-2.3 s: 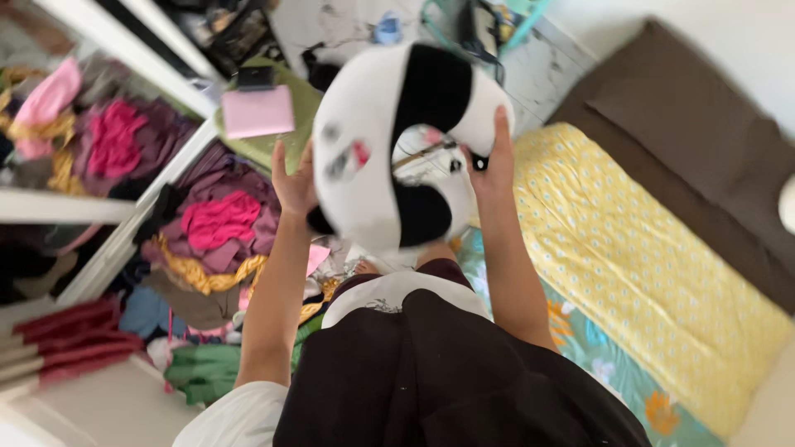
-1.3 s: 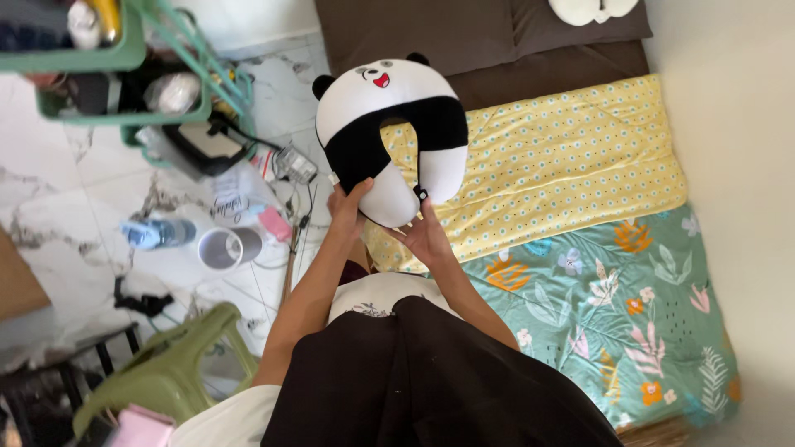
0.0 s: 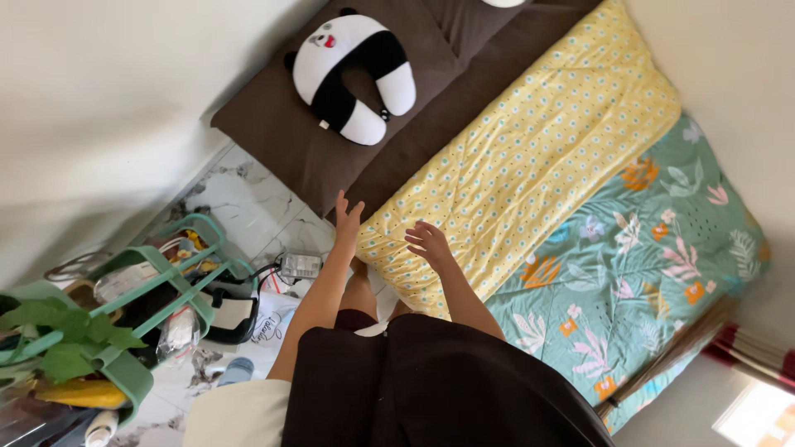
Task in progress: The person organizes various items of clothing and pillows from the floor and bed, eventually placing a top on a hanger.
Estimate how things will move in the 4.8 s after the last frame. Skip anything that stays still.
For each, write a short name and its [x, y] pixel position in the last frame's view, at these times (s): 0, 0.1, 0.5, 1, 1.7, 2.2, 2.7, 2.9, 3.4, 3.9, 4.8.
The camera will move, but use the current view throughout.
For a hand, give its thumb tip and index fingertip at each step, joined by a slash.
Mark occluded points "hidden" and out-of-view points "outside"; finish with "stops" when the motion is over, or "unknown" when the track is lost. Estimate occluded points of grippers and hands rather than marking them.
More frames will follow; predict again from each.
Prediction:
left hand: [362, 204]/[341, 191] [367, 211]/[350, 197] [415, 253]/[410, 232] [560, 373]/[557, 355] outside outside outside outside outside outside outside
right hand: [418, 226]/[417, 222] [427, 231]/[425, 227] [490, 276]/[481, 266] [579, 419]/[576, 407] outside outside outside outside outside outside outside

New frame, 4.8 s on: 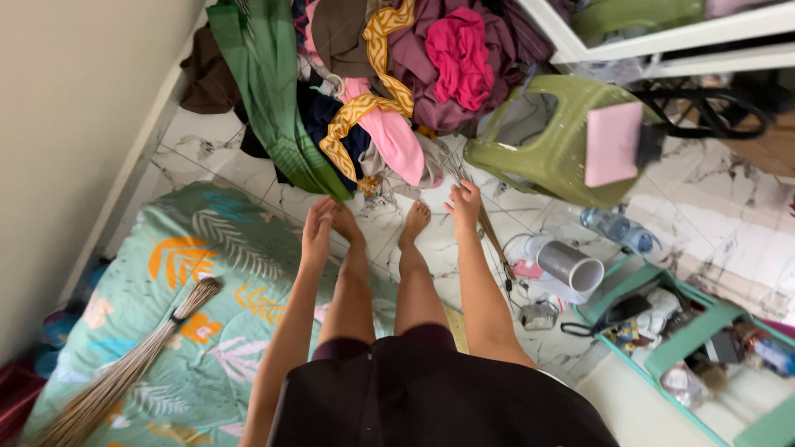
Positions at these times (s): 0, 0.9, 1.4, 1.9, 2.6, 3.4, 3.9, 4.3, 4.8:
light pink garment: [388, 137] [368, 138] [361, 341] [310, 352] [434, 259] [495, 289] [408, 365] outside outside
yellow patterned scarf: [370, 102] [381, 110] [363, 338] hidden hidden hidden hidden hidden hidden
left hand: [327, 218]/[327, 201] [316, 213]/[325, 204] [361, 413]/[366, 383] unknown
right hand: [453, 190]/[462, 183] [365, 192]/[361, 193] [428, 278]/[435, 249] outside [665, 285]/[689, 275] unknown

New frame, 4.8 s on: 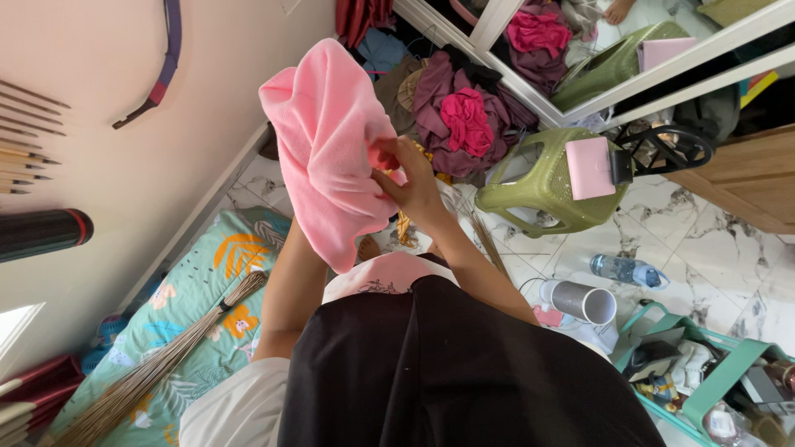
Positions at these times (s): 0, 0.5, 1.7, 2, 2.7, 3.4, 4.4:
light pink garment: [333, 149] [303, 169] [520, 94] [417, 126] [309, 284] [242, 383] [260, 392]
left hand: [400, 134]/[375, 116] [376, 152]/[331, 111] [351, 159]/[343, 140] [332, 222]/[310, 206] [396, 409]/outside outside [365, 222]/[346, 213]
right hand: [372, 175]/[378, 142] [336, 166]/[353, 141] [557, 92]/[559, 64] [508, 131]/[500, 111] [338, 393]/[308, 380] [231, 416]/[212, 373] [421, 175]/[425, 172]

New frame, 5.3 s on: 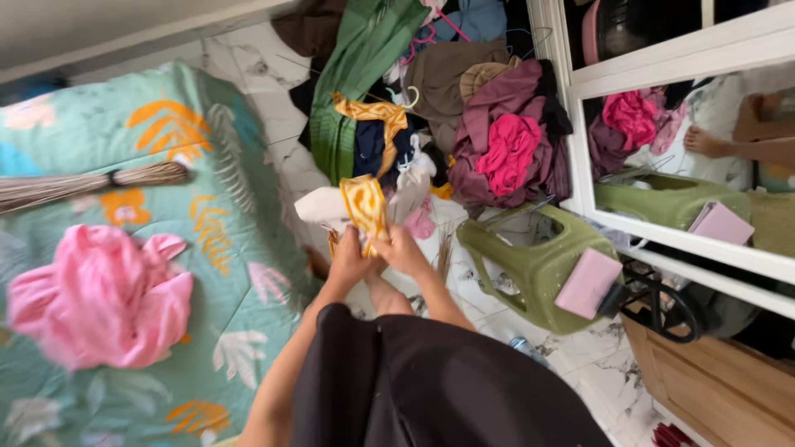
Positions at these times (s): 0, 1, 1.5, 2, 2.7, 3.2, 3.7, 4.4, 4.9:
beige trousers: [373, 205] [386, 134] [460, 183] [401, 182] [412, 168] [402, 229] [363, 281] outside [69, 308]
yellow patterned scarf: [365, 192] [121, 276] [262, 239] [233, 193] [266, 143] [270, 189] [323, 221] outside outside
left hand: [384, 252]/[364, 221] outside [288, 373]/[299, 286] [277, 362]/[258, 358] [278, 236]/[307, 205] [286, 273]/[296, 250] outside unknown
right hand: [370, 238]/[368, 230] outside [656, 418]/[668, 429] [553, 293]/[563, 257] [603, 269]/[612, 240] [508, 277]/[499, 247] [371, 372]/[330, 313] unknown

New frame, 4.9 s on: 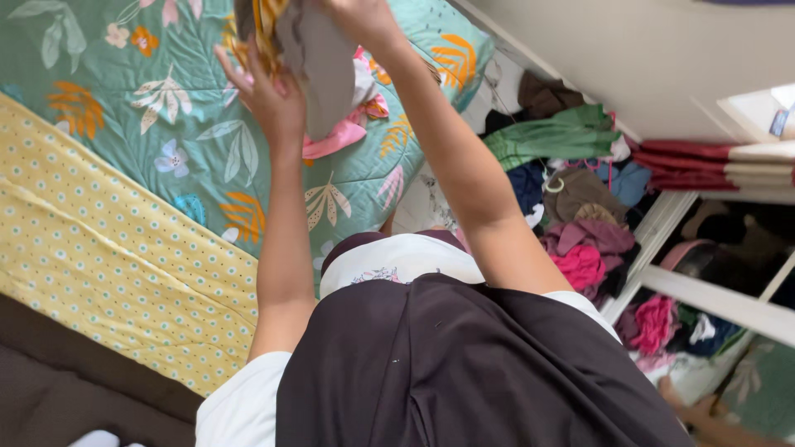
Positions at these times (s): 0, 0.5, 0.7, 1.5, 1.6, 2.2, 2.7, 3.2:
yellow patterned scarf: [265, 31] [280, 102] stops
green striped cloth: [553, 137] [553, 137] [553, 137] [553, 137] [535, 138] [549, 182] [616, 278] [697, 366]
navy blue garment: [525, 186] [525, 186] [525, 186] [525, 186] [525, 186] [525, 186] [732, 304] hidden
left hand: [288, 70]/[247, 35] [446, 143]/[447, 109] [479, 178]/[488, 150] [464, 164]/[471, 153] [460, 161]/[466, 150] [488, 175]/[482, 176] [596, 222]/[596, 223] [721, 322]/[699, 320]

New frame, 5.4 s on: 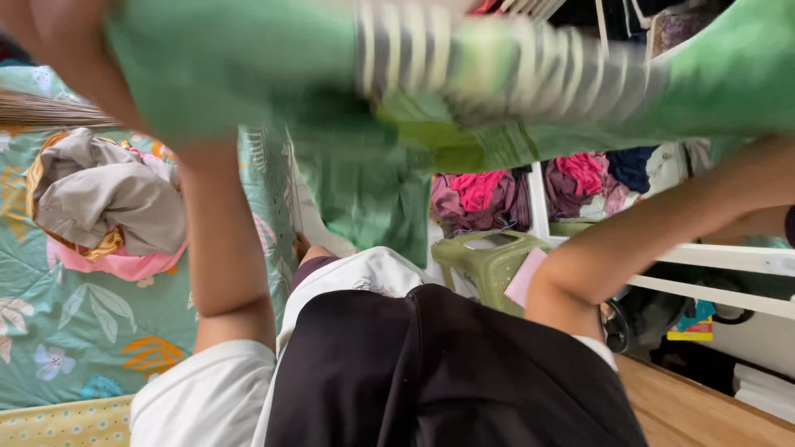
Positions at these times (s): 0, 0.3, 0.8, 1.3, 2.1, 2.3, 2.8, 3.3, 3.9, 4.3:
green striped cloth: [397, 87] [418, 110] [376, 154] [442, 147] [175, 155] [30, 205] [57, 223] [104, 179] [181, 178] [181, 178]
left hand: [231, 33]/[217, 18] [257, 61]/[259, 51] [301, 102]/[304, 85] [299, 116]/[297, 100] [24, 193]/[9, 191] outside outside [81, 171]/[77, 169] [330, 166]/[331, 156] [318, 183]/[321, 178]

